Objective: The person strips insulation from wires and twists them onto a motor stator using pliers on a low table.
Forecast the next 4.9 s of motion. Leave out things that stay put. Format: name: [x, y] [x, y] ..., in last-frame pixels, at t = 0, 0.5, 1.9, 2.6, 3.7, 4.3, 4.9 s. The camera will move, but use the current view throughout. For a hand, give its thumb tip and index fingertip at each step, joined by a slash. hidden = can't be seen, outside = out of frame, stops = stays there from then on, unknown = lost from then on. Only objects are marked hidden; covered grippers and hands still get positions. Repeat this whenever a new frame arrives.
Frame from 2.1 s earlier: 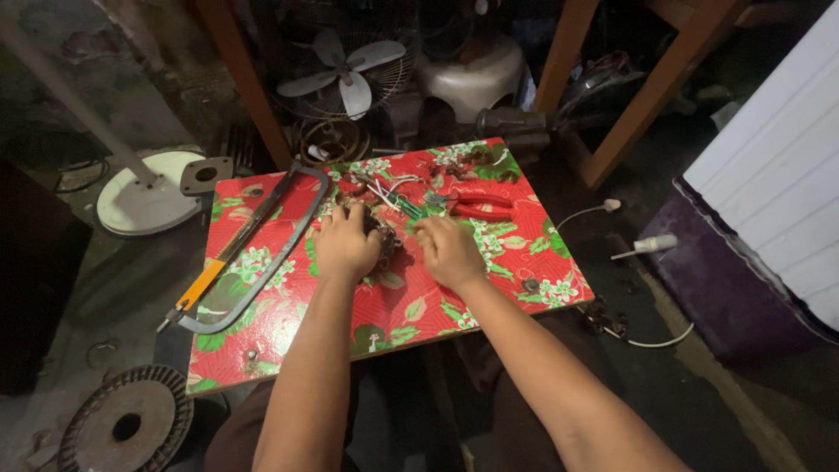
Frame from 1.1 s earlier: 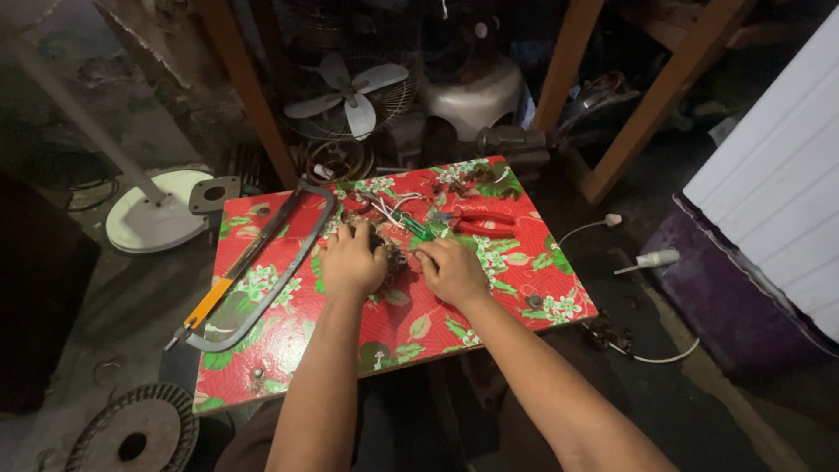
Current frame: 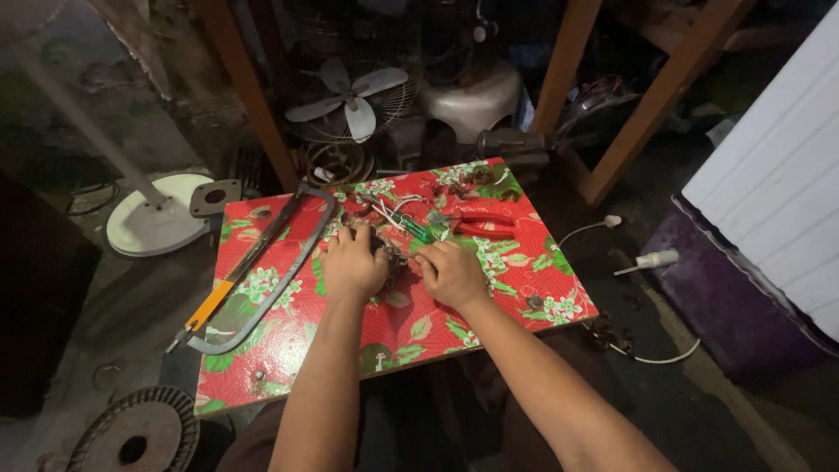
right hand: [421, 259]/[418, 253] [429, 252]/[427, 249] [421, 259]/[416, 252] [404, 238]/[412, 237] [405, 249]/[418, 259] [408, 240]/[424, 251] [408, 246]/[425, 257]

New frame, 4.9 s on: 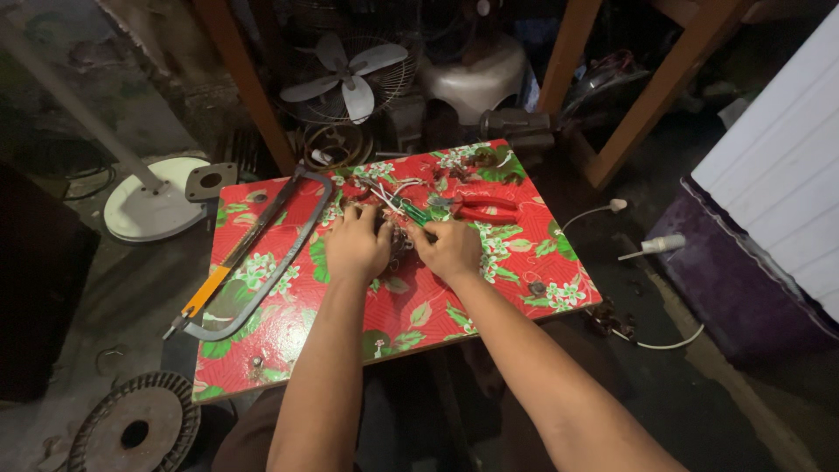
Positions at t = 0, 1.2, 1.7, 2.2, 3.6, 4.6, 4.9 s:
red-handled pliers: [477, 207] [477, 207] [477, 207] [477, 207] [477, 207] [473, 212] [468, 223]
right hand: [409, 229]/[427, 240] [409, 228]/[424, 233] [410, 229]/[425, 240] [414, 226]/[425, 235] [409, 229]/[419, 232] [489, 236]/[476, 202] [497, 233]/[493, 224]

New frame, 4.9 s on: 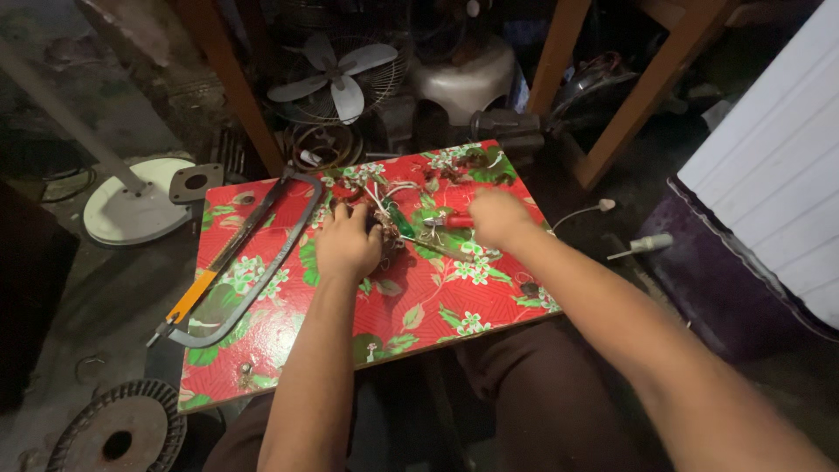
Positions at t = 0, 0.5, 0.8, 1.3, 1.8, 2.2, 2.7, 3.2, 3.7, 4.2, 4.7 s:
red-handled pliers: [459, 222] [434, 211] [431, 213] [426, 210] [428, 215] [427, 213] [436, 229] [450, 223] [469, 229] stops
right hand: [488, 231]/[483, 223] [473, 225]/[458, 216] [469, 240]/[455, 222] [458, 213]/[455, 209] [460, 214]/[459, 209] [455, 223]/[442, 188] [452, 240]/[452, 222] [466, 236]/[462, 215] [395, 226]/[394, 224] [389, 227]/[399, 224] [402, 215]/[397, 210]

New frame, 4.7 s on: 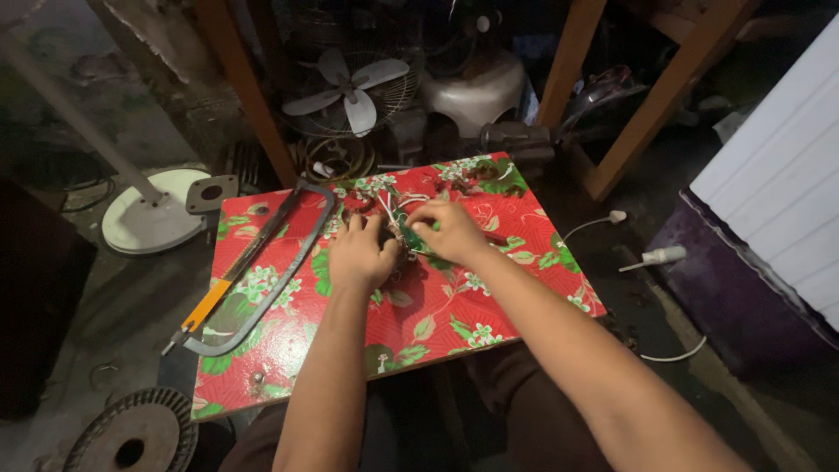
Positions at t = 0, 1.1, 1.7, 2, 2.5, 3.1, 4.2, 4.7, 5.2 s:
red-handled pliers: [488, 240] [434, 240] [469, 225] stops
thin metal blade tool: [447, 261] [447, 261] [431, 244] [423, 235] [417, 244] hidden hidden hidden hidden
left hand: [392, 241]/[378, 218] [384, 240]/[377, 219] [385, 237]/[373, 216] [385, 237]/[373, 218] [383, 238]/[374, 215] [379, 241]/[364, 224] stops
right hand: [414, 227]/[410, 222] [455, 265]/[445, 235] [457, 260]/[455, 248] [447, 241]/[439, 233] [431, 251]/[426, 245] [431, 260]/[437, 265] [412, 240]/[422, 258] [421, 252]/[420, 228] [415, 238]/[414, 234]

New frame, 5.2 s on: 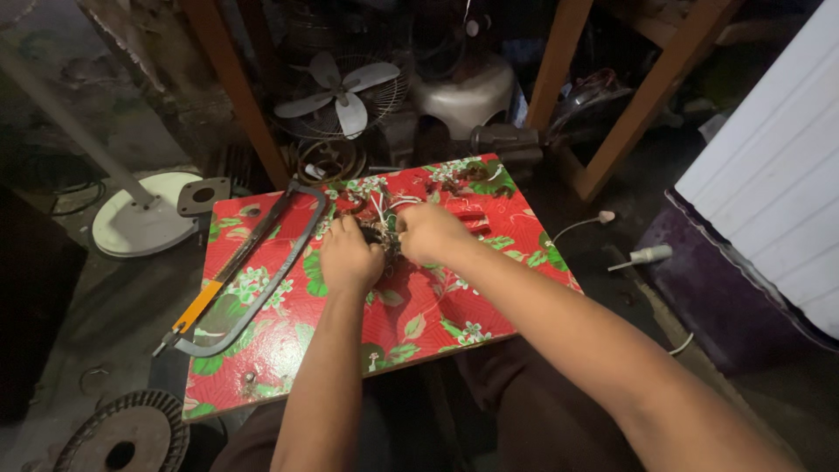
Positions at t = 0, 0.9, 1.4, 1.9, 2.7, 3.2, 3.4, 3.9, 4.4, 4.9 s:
left hand: [370, 244]/[353, 227] [373, 240]/[355, 228] [372, 236]/[355, 226] [390, 240]/[361, 224] [394, 249]/[394, 233] [387, 242]/[388, 229] [379, 244]/[379, 236] stops
right hand: [405, 240]/[404, 236] [407, 243]/[409, 243] [418, 227]/[415, 246] [427, 231]/[428, 206] [398, 240]/[398, 241] [399, 246]/[400, 234] [400, 246]/[400, 233] [402, 244]/[404, 240] stops

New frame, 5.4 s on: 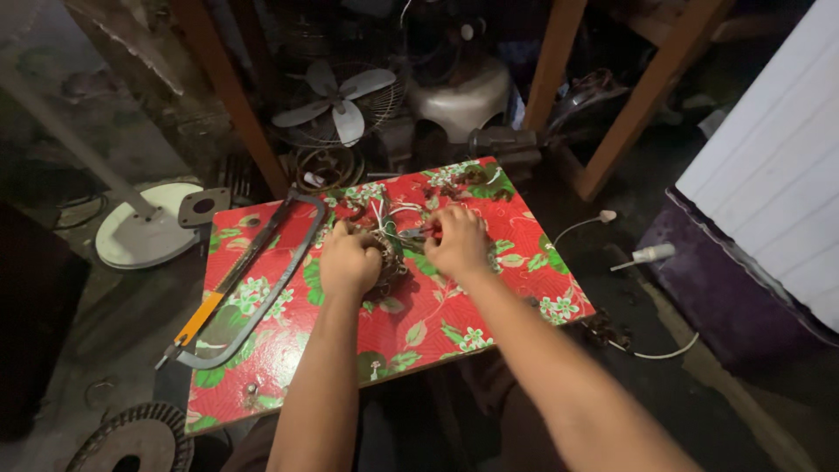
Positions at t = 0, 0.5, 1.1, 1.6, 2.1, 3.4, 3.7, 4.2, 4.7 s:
thin metal blade tool: hidden [429, 258] [429, 258] [429, 258] hidden hidden hidden [430, 253] [410, 244]
left hand: [370, 250]/[377, 243] [390, 249]/[379, 246] [382, 254]/[379, 243] [382, 255]/[380, 246] [380, 251]/[378, 244] [394, 253]/[379, 244] [386, 245]/[371, 228] [379, 247]/[368, 227] [385, 251]/[374, 227]
right hand: [431, 239]/[434, 222] [458, 264]/[458, 244] [469, 244]/[463, 237] [424, 246]/[422, 233] [403, 258]/[401, 243] [395, 275]/[395, 241] [423, 257]/[419, 237] [421, 245]/[425, 232] [418, 251]/[418, 245]

